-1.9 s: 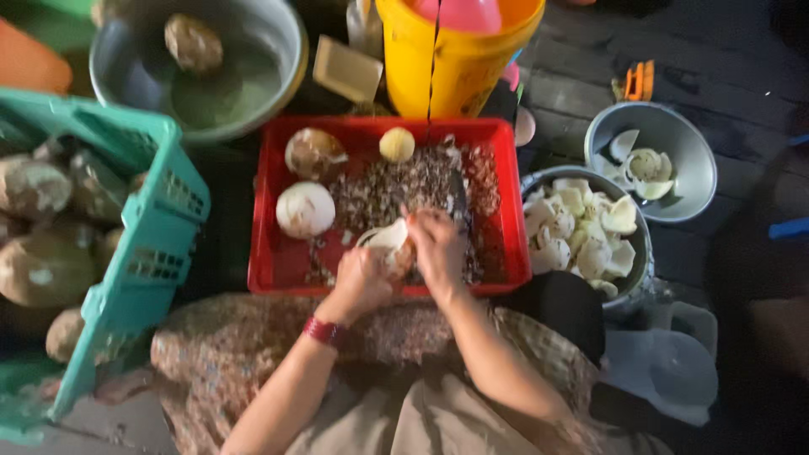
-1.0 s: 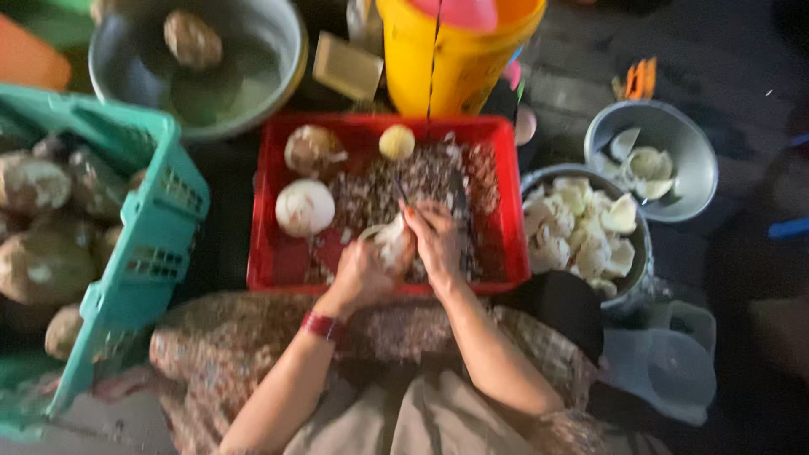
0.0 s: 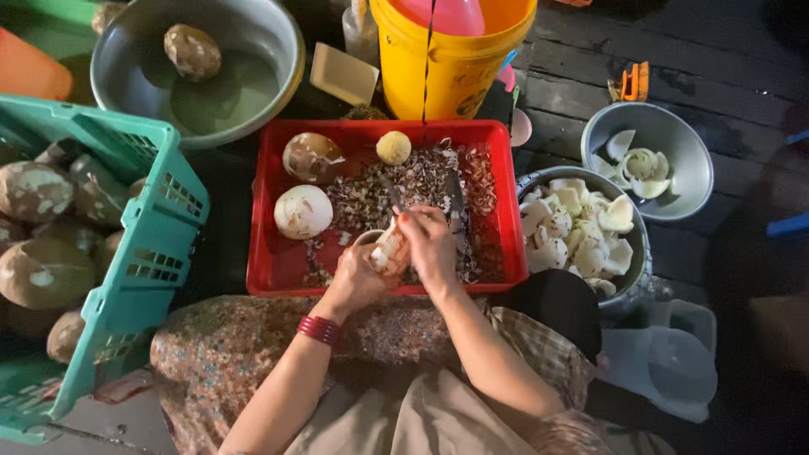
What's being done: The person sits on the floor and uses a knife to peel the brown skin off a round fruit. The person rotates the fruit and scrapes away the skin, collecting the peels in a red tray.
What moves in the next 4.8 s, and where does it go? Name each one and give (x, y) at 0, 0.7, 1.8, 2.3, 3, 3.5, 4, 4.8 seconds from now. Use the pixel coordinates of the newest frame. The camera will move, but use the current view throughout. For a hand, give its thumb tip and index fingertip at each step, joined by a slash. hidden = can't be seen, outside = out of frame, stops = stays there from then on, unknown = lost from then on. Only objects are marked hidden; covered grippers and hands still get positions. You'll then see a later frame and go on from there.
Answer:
narrow-bladed peeling knife: (399, 212) (399, 218) (393, 228) (415, 206) (396, 202) (401, 216) (373, 230) (412, 207)
left hand: (400, 267)/(392, 253) (399, 282)/(396, 241) (399, 272)/(394, 264) (404, 280)/(405, 264) (393, 269)/(387, 255) (397, 280)/(401, 261) (400, 267)/(395, 250) (398, 274)/(401, 252)
right hand: (398, 222)/(393, 223) (412, 221)/(402, 230) (393, 231)/(390, 221) (423, 216)/(418, 215) (402, 222)/(392, 222) (403, 220)/(403, 213) (396, 247)/(397, 235) (419, 221)/(412, 222)

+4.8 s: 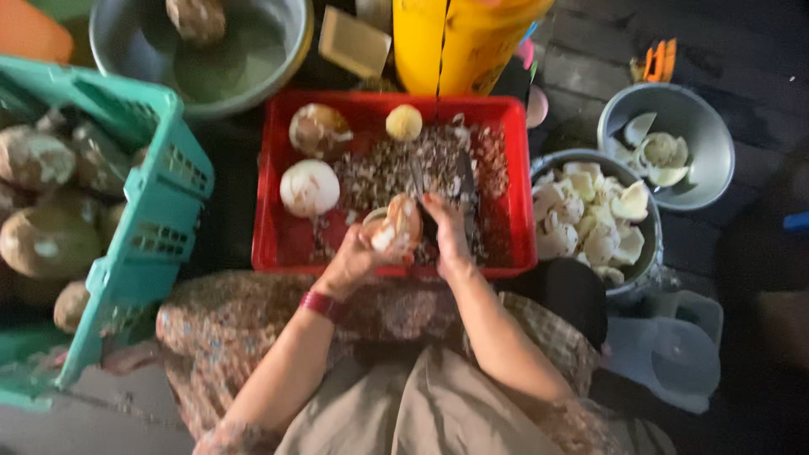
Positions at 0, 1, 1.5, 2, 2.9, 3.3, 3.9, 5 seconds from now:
narrow-bladed peeling knife: (420, 187) (403, 202) (406, 194) (405, 180) (409, 182) stops
right hand: (426, 202)/(419, 202) (412, 207)/(405, 196) (413, 199)/(402, 200) (414, 199)/(403, 191) (416, 197)/(404, 198) (418, 198)/(403, 199) (418, 199)/(402, 202) (422, 208)/(409, 207)

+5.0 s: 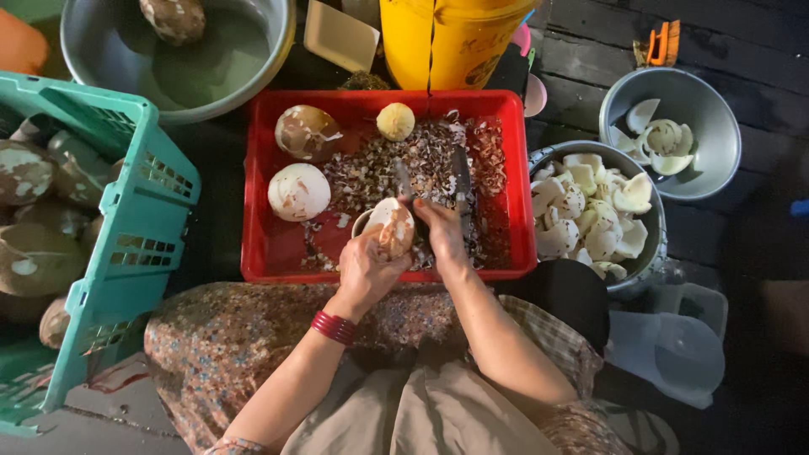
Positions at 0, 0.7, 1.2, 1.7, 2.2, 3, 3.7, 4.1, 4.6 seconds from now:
hollow coconut piece with patchy brown skin: (386, 227) (382, 229) (388, 231) (388, 228) (386, 229) (380, 225) stops
narrow-bladed peeling knife: (406, 186) (396, 198) (418, 216) (449, 255) (449, 255) hidden hidden hidden hidden
broad dark-bladed knife: (461, 179) (461, 179) (461, 179) (461, 179) (464, 176) (397, 218) (363, 242) (376, 219) (371, 239)
left hand: (408, 256)/(398, 240) (406, 263)/(395, 252) (415, 265)/(394, 249) (405, 261)/(387, 235) (405, 262)/(390, 242) (392, 255)/(388, 231) (393, 252)/(386, 235) (400, 255)/(388, 240) (388, 255)/(388, 229)
right hand: (417, 206)/(405, 205) (398, 203)/(393, 196) (418, 213)/(415, 209) (446, 198)/(482, 150) (462, 195)/(475, 163) (411, 236)/(409, 191) (377, 242)/(388, 203) (379, 224)/(398, 203) (387, 247)/(392, 194)

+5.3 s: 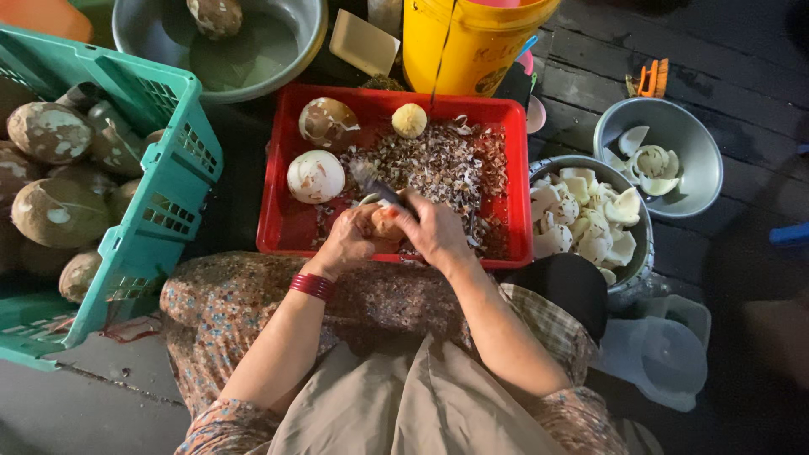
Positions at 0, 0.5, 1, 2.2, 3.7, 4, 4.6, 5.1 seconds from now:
broad dark-bladed knife: (387, 196) (380, 234) (379, 211) (380, 216) (377, 208) (405, 179) (376, 203) (410, 167)
left hand: (396, 246)/(395, 222) (387, 242)/(381, 222) (402, 241)/(390, 224) (396, 236)/(390, 218) (390, 229)/(379, 222) (401, 239)/(398, 225) (397, 231)/(385, 212) (402, 223)/(397, 219)
right hand: (390, 211)/(398, 206) (381, 252)/(395, 188) (382, 226)/(396, 195) (383, 232)/(407, 179) (380, 223)/(400, 174) (407, 182)/(402, 189) (380, 215)/(404, 178) (411, 169)/(403, 200)

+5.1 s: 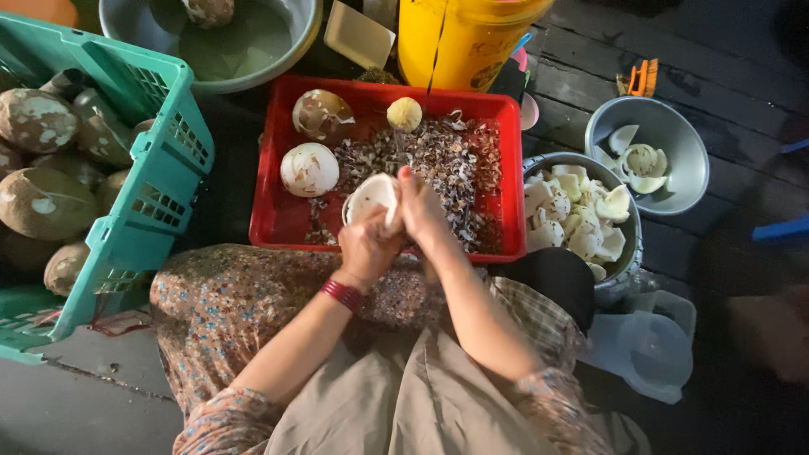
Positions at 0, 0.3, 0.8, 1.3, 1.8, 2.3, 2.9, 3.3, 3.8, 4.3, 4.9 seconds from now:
hollow coconut piece with patchy brown skin: (373, 205) (377, 203) (379, 204) (390, 219) (380, 212) (370, 206) (373, 203) (373, 202) (373, 204) (370, 203) (371, 198)
broad dark-bladed knife: (404, 162) (421, 172) (383, 207) (415, 166) (442, 170) (472, 179) (483, 194) (483, 194) (483, 194) (476, 175) (376, 207)
left hand: (396, 218)/(391, 214) (392, 231)/(391, 203) (392, 234)/(387, 219) (404, 250)/(400, 220) (396, 247)/(391, 214) (356, 206)/(368, 183) (328, 190)/(358, 181) (338, 191)/(360, 180) (345, 193)/(367, 186) (383, 227)/(376, 193) (376, 224)/(378, 207)
right hand: (405, 164)/(397, 195) (423, 190)/(423, 174) (384, 223)/(409, 174) (424, 175)/(427, 170) (441, 185)/(444, 170) (449, 203)/(460, 187) (437, 217)/(441, 207) (442, 213)/(446, 201) (441, 232)/(445, 211) (471, 194)/(491, 168) (390, 229)/(400, 179)

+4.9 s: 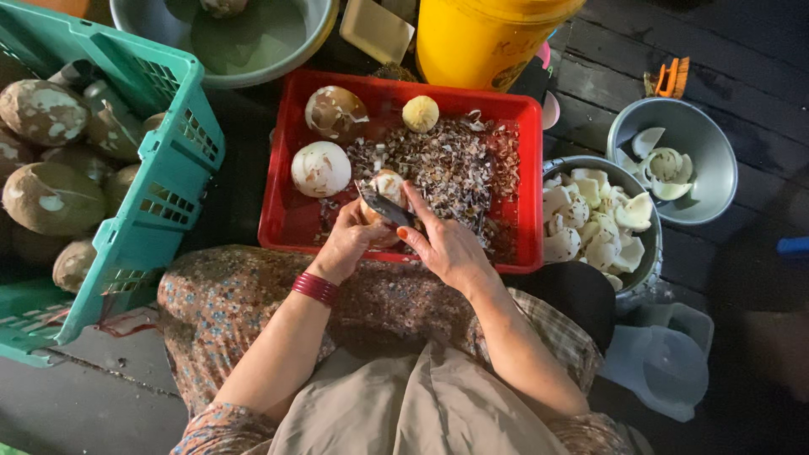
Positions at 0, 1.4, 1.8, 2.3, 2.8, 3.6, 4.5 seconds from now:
hollow coconut piece with patchy brown skin: (383, 198) (385, 206) (383, 206) (385, 215) (389, 218) (384, 207) (383, 198)
broad dark-bladed knife: (388, 209) (407, 188) (411, 184) (411, 184) (420, 178) (434, 181) (380, 208)
left hand: (387, 225)/(389, 207) (402, 238)/(404, 203) (403, 231)/(402, 211) (423, 362)/(430, 310) (401, 363)/(413, 306) (367, 214)/(380, 193) (367, 203)/(380, 187)
right hand: (401, 231)/(413, 180) (410, 203)/(411, 182) (407, 208)/(427, 170) (411, 223)/(426, 182) (417, 221)/(431, 186) (433, 203)/(430, 193) (384, 231)/(407, 174)

